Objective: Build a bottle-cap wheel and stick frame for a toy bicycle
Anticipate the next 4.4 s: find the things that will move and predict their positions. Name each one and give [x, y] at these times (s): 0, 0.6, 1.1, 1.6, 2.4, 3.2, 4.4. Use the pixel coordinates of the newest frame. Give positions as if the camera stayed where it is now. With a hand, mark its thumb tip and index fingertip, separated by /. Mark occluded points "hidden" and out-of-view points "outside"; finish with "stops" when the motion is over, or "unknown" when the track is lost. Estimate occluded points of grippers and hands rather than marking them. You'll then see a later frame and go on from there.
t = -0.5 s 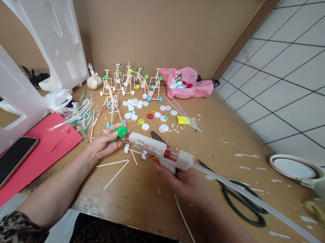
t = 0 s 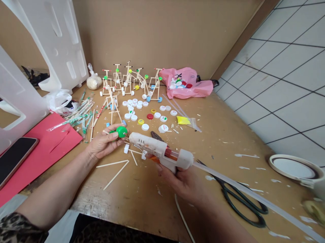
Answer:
right hand: [157, 161]/[149, 162] [155, 161]/[149, 163] [154, 162]/[147, 160] [154, 162]/[148, 162] [154, 161]/[149, 163] [155, 161]/[153, 168] [154, 161]/[151, 167]

